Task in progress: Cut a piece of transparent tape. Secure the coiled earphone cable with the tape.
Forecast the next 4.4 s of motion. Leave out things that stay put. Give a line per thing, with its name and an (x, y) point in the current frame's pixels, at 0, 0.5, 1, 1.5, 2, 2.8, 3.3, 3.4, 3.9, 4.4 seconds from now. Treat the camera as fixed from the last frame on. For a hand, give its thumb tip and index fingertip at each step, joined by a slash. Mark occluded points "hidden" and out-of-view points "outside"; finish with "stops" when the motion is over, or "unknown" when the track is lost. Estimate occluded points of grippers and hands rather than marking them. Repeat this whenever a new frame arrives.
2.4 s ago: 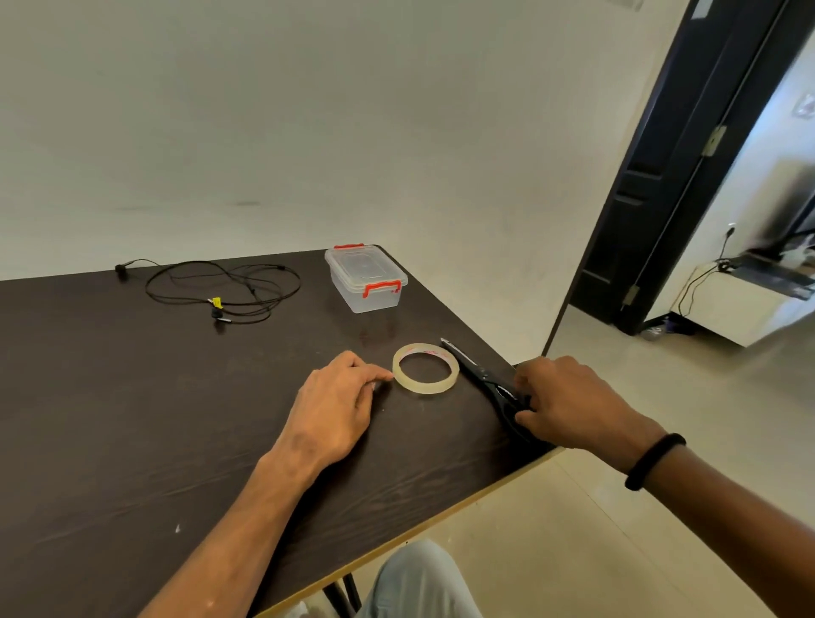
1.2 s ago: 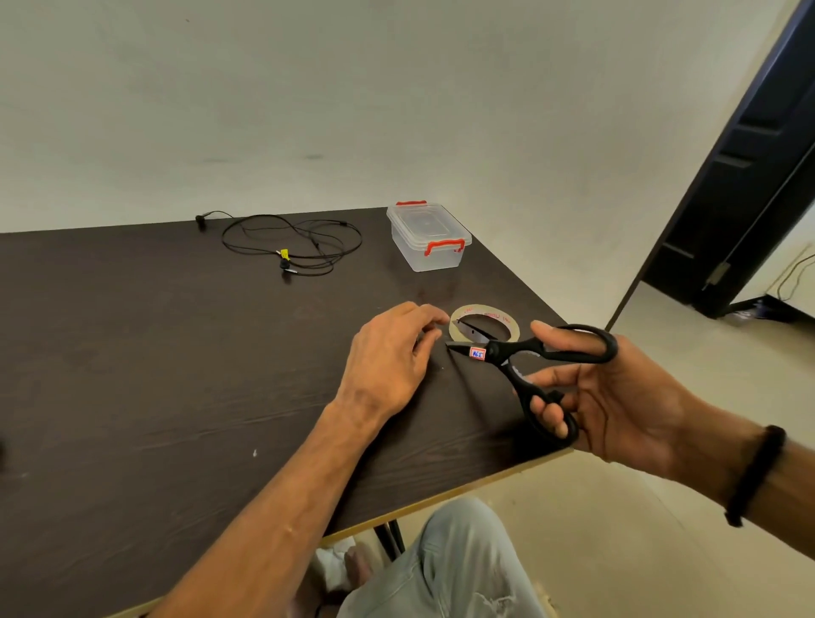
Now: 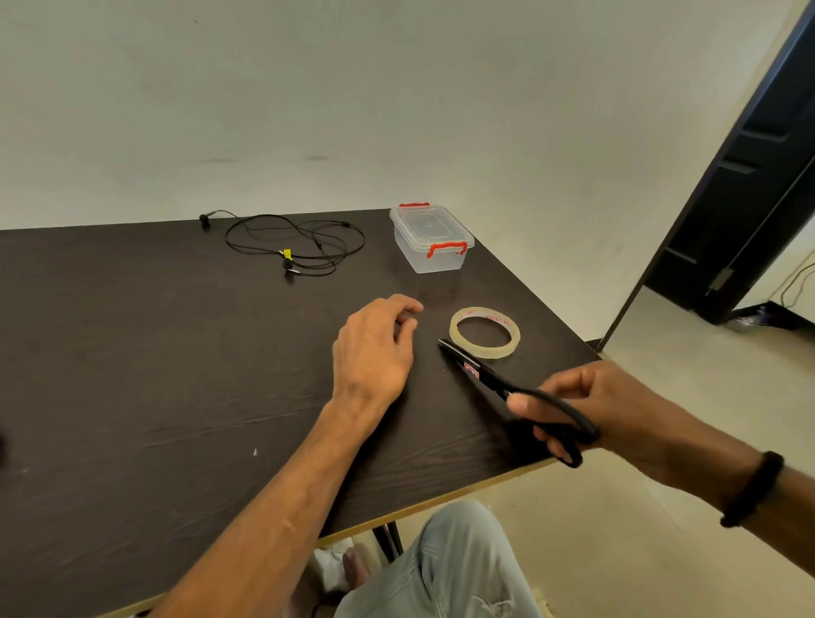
black-handled scissors: (520, 399) (510, 391) (420, 384) stops
piece of transparent tape: hidden (399, 314) (309, 333) (117, 405) outside (18, 344) (198, 224) (231, 220) (240, 250) (247, 270)
black earphones with yellow tag: hidden outside outside outside outside outside (158, 268) (197, 262) (227, 283) (229, 297)
left hand: (409, 319)/(419, 305) (397, 310)/(395, 294) (301, 336)/(287, 293) (117, 404)/(82, 337) outside outside (149, 231)/(155, 225) (178, 230)/(184, 224) (212, 255)/(210, 249) (229, 268)/(219, 259)
right hand: (515, 411)/(522, 429) (536, 420)/(539, 383) (327, 347)/(321, 342) (127, 409)/(122, 398) outside (23, 347)/(42, 313) (203, 223)/(219, 201) (234, 221)/(250, 200) (240, 245)/(251, 231) (247, 276)/(248, 263)

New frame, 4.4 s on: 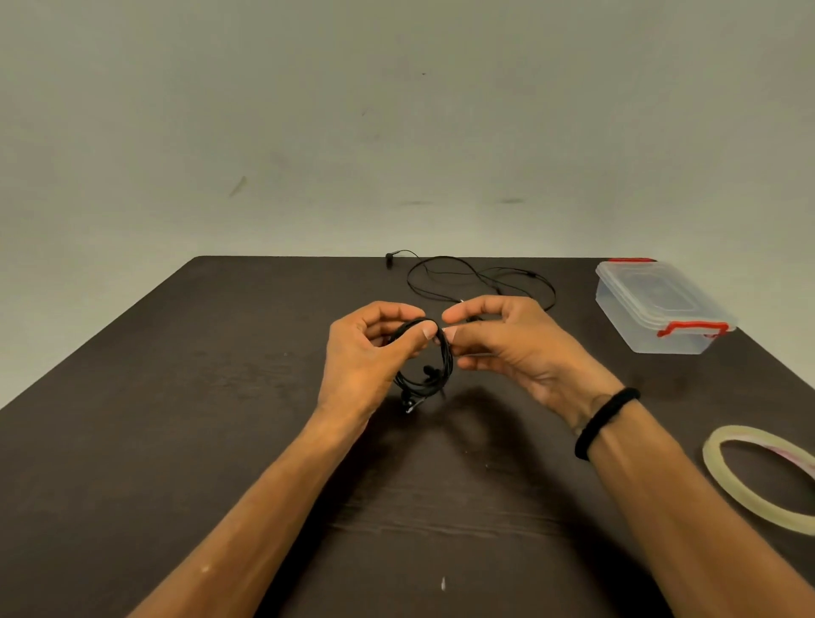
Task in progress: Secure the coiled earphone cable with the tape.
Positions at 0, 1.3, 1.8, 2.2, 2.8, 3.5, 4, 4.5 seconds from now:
piece of transparent tape: (444, 331) (459, 345) (457, 335) (448, 341) (442, 323) (423, 334) (426, 328) (435, 328)
left hand: (430, 329)/(419, 316) (433, 332)/(424, 320) (431, 330)/(423, 317) (429, 332)/(419, 323) (422, 341)/(417, 310) (413, 339)/(417, 331) (414, 333)/(415, 324) (422, 335)/(426, 323)
right hand: (444, 338)/(445, 322) (452, 365)/(458, 335) (463, 344)/(467, 325) (448, 351)/(456, 328) (436, 340)/(456, 319) (432, 346)/(431, 332) (439, 308)/(427, 333) (435, 314)/(427, 337)

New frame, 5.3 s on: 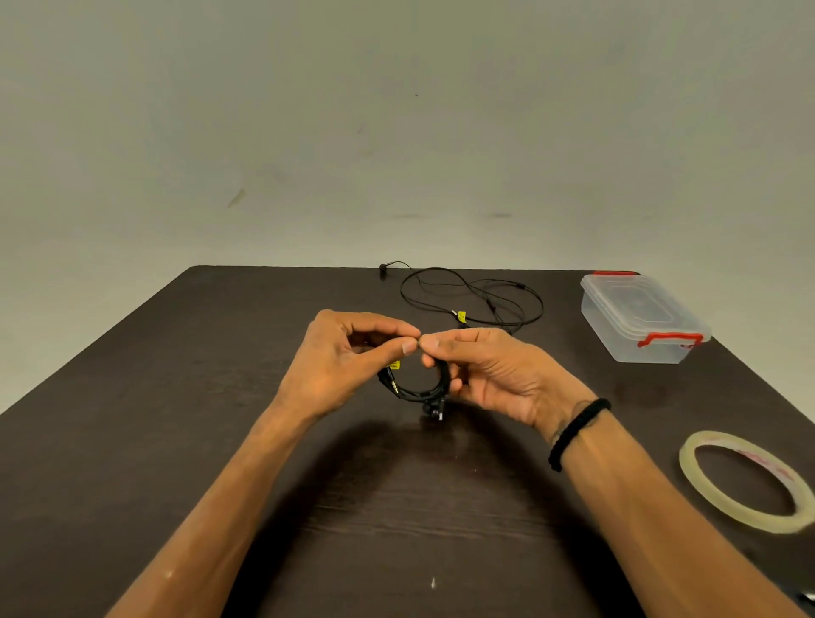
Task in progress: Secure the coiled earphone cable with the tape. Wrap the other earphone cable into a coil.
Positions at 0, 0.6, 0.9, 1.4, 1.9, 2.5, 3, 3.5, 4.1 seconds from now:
piece of transparent tape: hidden hidden hidden (407, 328) (382, 321) (177, 392) (98, 484) stops
black earphones with yellow tag: (416, 376) (417, 377) (414, 376) (408, 359) (379, 355) (187, 433) (107, 517) stops
left hand: (408, 344)/(412, 330) (402, 346)/(406, 338) (401, 340)/(407, 340) (393, 332)/(395, 331) (367, 319)/(368, 318) (131, 426)/(136, 427) (33, 482)/(31, 489) (364, 430)/(367, 432) (437, 338)/(438, 317)
right hand: (424, 349)/(416, 351) (421, 350)/(422, 345) (424, 333)/(434, 335) (409, 339)/(414, 322) (404, 353)/(413, 341) (208, 420)/(218, 405) (123, 452)/(152, 468) (372, 406)/(376, 416) (464, 348)/(454, 344)

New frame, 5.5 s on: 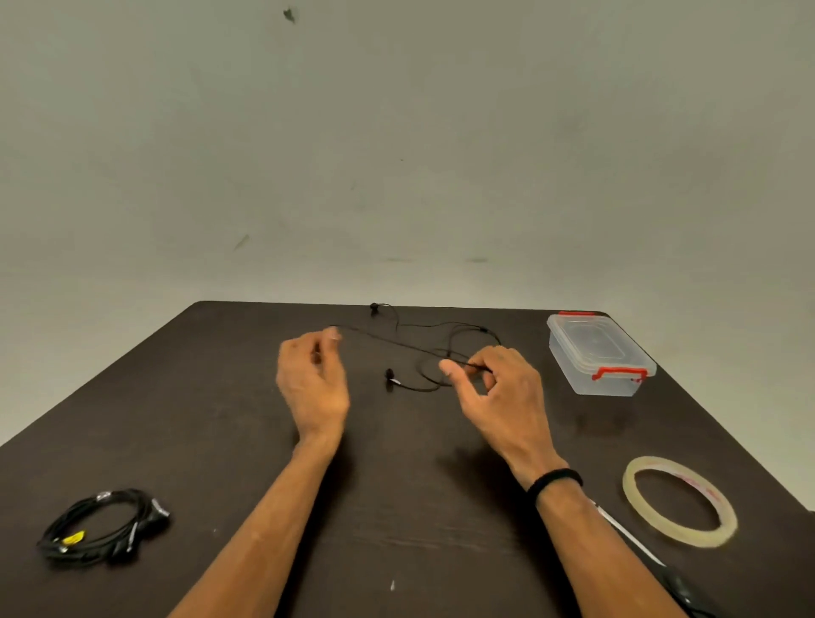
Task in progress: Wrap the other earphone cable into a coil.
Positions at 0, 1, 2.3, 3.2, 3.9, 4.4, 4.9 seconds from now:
black earphones with yellow tag: (433, 349) (445, 372) (282, 356) (294, 355) (312, 359) (309, 360) (348, 359)
left hand: (327, 332)/(335, 343) (352, 378)/(346, 375) (343, 390)/(337, 379) (407, 377)/(403, 386) (381, 367)/(369, 393) (386, 377)/(373, 400) (379, 372)/(376, 387)
right hand: (447, 363)/(471, 381) (507, 361)/(506, 352) (384, 326)/(377, 381) (412, 375)/(397, 396) (461, 386)/(455, 342) (416, 375)/(406, 374) (426, 371)/(419, 334)

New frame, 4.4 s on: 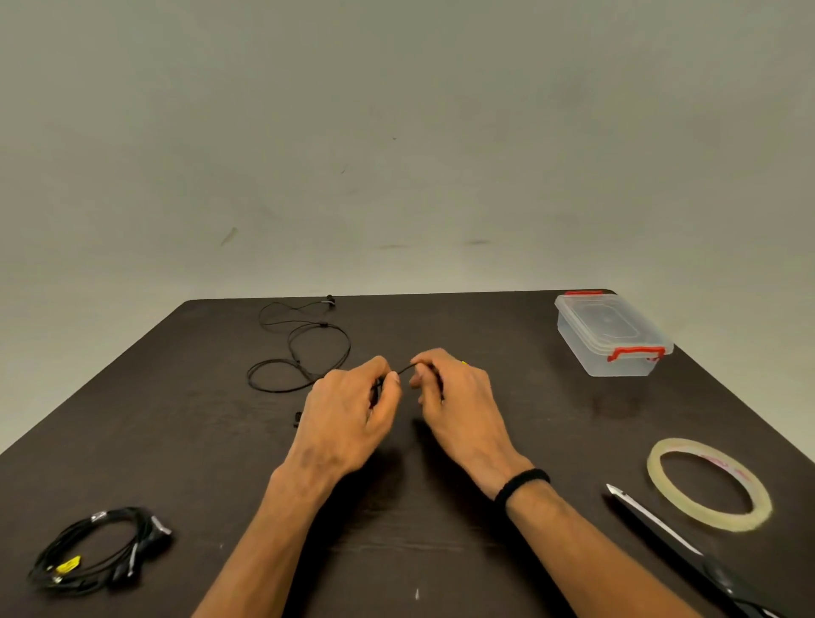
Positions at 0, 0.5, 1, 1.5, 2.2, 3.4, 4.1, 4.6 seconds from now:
black earphones with yellow tag: (309, 357) (350, 353) (387, 357) (396, 365) (429, 350) (413, 355) (415, 349) (409, 360)
left hand: (394, 372)/(381, 397) (386, 367)/(383, 383) (374, 362)/(376, 373) (394, 367)/(390, 375) (392, 362)/(386, 371) (382, 363)/(379, 374) (386, 360)/(383, 371) (400, 370)/(395, 374)
right hand: (424, 367)/(414, 367) (435, 363)/(425, 324) (484, 338)/(472, 344) (404, 371)/(397, 369) (398, 375)/(386, 362) (430, 352)/(428, 353) (421, 369)/(411, 317) (409, 368)/(403, 356)

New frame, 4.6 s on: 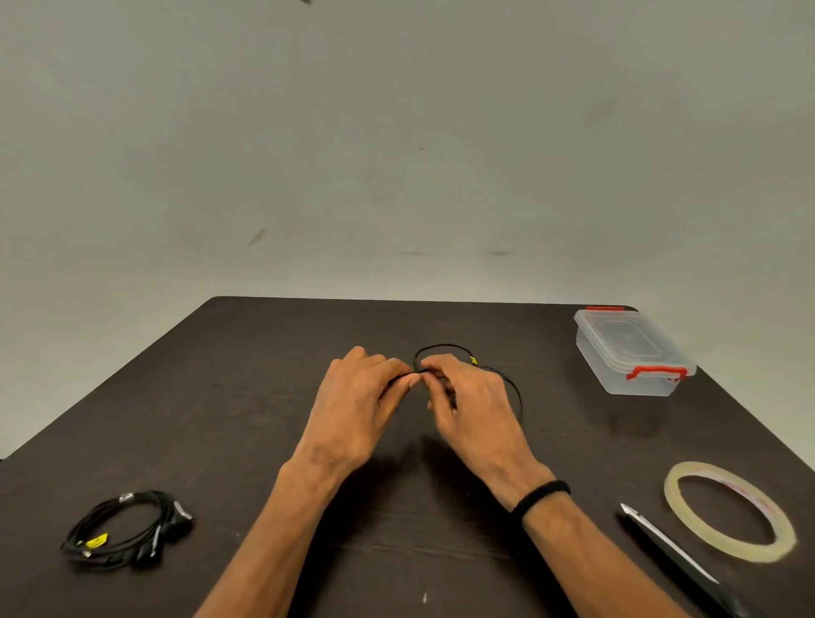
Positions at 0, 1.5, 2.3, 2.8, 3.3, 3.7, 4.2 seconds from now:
black earphones with yellow tag: (427, 366) (432, 353) (457, 375) (443, 377) (419, 391) (459, 388) (460, 394)
left hand: (418, 375)/(411, 379) (415, 369)/(424, 382) (428, 367)/(428, 401) (431, 384)/(421, 339) (403, 363)/(355, 409) (458, 407)/(428, 438) (454, 402)/(410, 431)
right hand: (426, 374)/(420, 362) (446, 353)/(451, 368) (496, 340)/(483, 359) (372, 421)/(408, 452) (440, 344)/(468, 377) (526, 325)/(517, 332) (512, 311)/(459, 357)

